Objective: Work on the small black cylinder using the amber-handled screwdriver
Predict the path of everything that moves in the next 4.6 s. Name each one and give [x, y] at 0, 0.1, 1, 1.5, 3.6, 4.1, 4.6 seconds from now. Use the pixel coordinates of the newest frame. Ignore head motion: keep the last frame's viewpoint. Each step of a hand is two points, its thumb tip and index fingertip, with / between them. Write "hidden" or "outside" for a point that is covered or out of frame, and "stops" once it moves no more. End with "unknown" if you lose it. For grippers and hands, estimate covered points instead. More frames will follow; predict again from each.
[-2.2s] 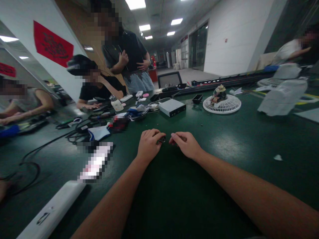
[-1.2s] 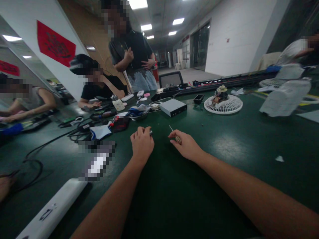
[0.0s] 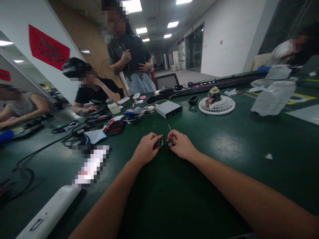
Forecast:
small black cylinder: [159, 143] [161, 143] [161, 144] [161, 144] [151, 137] [157, 140] [157, 142]
amber-handled screwdriver: [172, 135] [172, 135] [174, 132] [174, 132] [154, 130] [173, 140] [173, 140]
left hand: [159, 146]/[163, 136] [161, 147]/[164, 138] [164, 149]/[165, 141] [163, 148]/[164, 139] [155, 141]/[154, 135] [160, 144]/[159, 137] [160, 145]/[160, 139]
right hand: [171, 146]/[168, 140] [171, 145]/[168, 140] [168, 143]/[169, 136] [168, 141]/[169, 137] [168, 131]/[154, 142] [169, 138]/[168, 140] [169, 140]/[169, 142]

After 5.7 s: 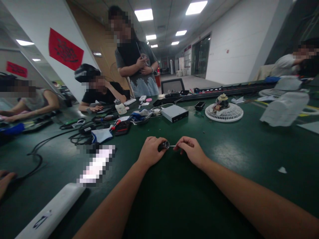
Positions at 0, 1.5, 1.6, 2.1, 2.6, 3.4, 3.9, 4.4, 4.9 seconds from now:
small black cylinder: [164, 145] [162, 144] [162, 144] [161, 144] [162, 144] [161, 142] [153, 137] [154, 137] [159, 144]
amber-handled screwdriver: [180, 147] [178, 146] [179, 145] [179, 146] [179, 145] [178, 148] [172, 148] [174, 149] [177, 145]
left hand: [166, 148]/[167, 143] [162, 146]/[163, 142] [162, 146]/[164, 142] [161, 146]/[164, 142] [161, 146]/[165, 142] [163, 145]/[163, 139] [157, 137]/[153, 133] [158, 139]/[153, 132] [159, 145]/[162, 137]
right hand: [178, 143]/[177, 146] [174, 146]/[169, 146] [174, 144]/[169, 144] [174, 146]/[169, 147] [174, 145]/[170, 146] [172, 148]/[168, 149] [172, 158]/[165, 155] [176, 158]/[170, 157] [174, 156]/[172, 152]

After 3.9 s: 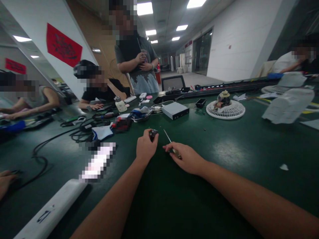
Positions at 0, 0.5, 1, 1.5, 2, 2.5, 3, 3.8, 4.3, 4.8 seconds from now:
small black cylinder: [153, 135] [155, 134] [159, 141] stops
amber-handled screwdriver: [172, 145] [174, 147] [178, 143] [179, 142] [179, 142] [198, 127] [192, 131] [195, 130] [202, 130] [192, 135]
small round metal cap: [169, 151] [171, 151] [172, 151] [172, 151] [171, 151] [184, 138] [186, 136] [191, 148] [191, 148] hidden
left hand: [157, 134]/[153, 131] [158, 137]/[154, 130] [159, 142]/[162, 134] stops
right hand: [172, 156]/[165, 153] [176, 155]/[170, 155] [174, 153]/[173, 150] [176, 153]/[174, 149] [175, 152]/[176, 147] [191, 134]/[194, 132] [188, 139]/[187, 135] [187, 131]/[194, 134] [196, 129]/[201, 134] [188, 146]/[189, 141]

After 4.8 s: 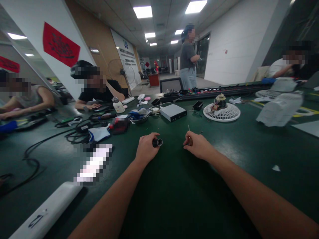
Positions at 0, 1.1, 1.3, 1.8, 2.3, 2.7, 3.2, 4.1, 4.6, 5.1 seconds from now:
small black cylinder: [158, 143] [170, 148] [170, 148] [166, 144] [160, 145] stops
amber-handled screwdriver: [190, 137] [186, 135] [186, 135] [185, 137] [179, 150] stops
left hand: [158, 145]/[160, 136] [173, 152]/[173, 146] [174, 153]/[173, 145] [167, 147]/[166, 141] [161, 145]/[163, 145] [161, 146]/[164, 146] stops
right hand: [185, 147]/[187, 142] [177, 147]/[183, 143] [177, 147]/[183, 143] [178, 140]/[175, 138] [174, 151]/[168, 152] [173, 151]/[168, 153] [174, 148]/[169, 152] [173, 148]/[168, 150] [172, 147]/[168, 149] [171, 151]/[167, 151]

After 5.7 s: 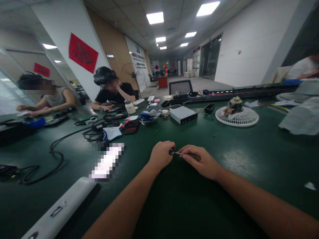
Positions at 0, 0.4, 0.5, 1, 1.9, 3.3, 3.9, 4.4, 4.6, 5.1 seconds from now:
small black cylinder: [171, 151] [172, 151] [172, 151] [171, 151] [172, 150] [169, 147] [168, 145] [179, 149] [179, 151] [178, 152]
amber-handled screwdriver: [188, 155] [188, 154] [189, 155] [188, 156] [188, 153] [189, 151] [187, 150] [195, 138] stops
small round metal cap: hidden hidden hidden hidden hidden [179, 155] [180, 157] [187, 147] [186, 148] hidden
left hand: [171, 151]/[174, 152] [170, 151]/[174, 152] [170, 152]/[174, 152] [170, 151]/[174, 151] [170, 151]/[175, 151] [168, 147]/[169, 143] [169, 145]/[166, 144] [180, 153]/[183, 147] [182, 153]/[183, 148] [181, 156]/[183, 150]
right hand: [183, 156]/[180, 158] [183, 153]/[179, 154] [184, 154]/[180, 156] [184, 155]/[180, 158] [184, 153]/[181, 156] [184, 152]/[181, 155] [184, 161]/[181, 155] [190, 149]/[190, 144] [188, 151]/[189, 144] [185, 153]/[188, 146]

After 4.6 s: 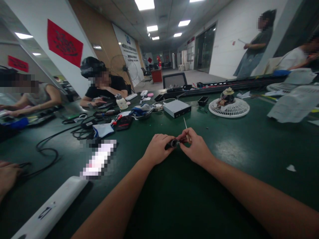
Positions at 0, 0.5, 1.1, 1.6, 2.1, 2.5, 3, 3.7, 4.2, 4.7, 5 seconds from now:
small black cylinder: [171, 144] [171, 146] [172, 148] [169, 148] [170, 145] [169, 143] [166, 143] stops
amber-handled screwdriver: [187, 132] [186, 133] [185, 137] [183, 137] [182, 137] [188, 138] [182, 144] stops
left hand: [175, 147]/[176, 141] [174, 149]/[176, 143] [176, 152]/[176, 144] [169, 149]/[169, 145] [172, 148]/[172, 144] [169, 145]/[170, 141] [166, 143]/[167, 141] stops
right hand: [181, 144]/[181, 137] [177, 146]/[180, 139] [178, 146]/[180, 141] [178, 139]/[176, 138] [176, 147]/[174, 144] [180, 136]/[176, 134] [177, 144]/[173, 147] [177, 145]/[173, 149] [176, 146]/[173, 150] [176, 146]/[173, 150] [177, 144]/[175, 149]

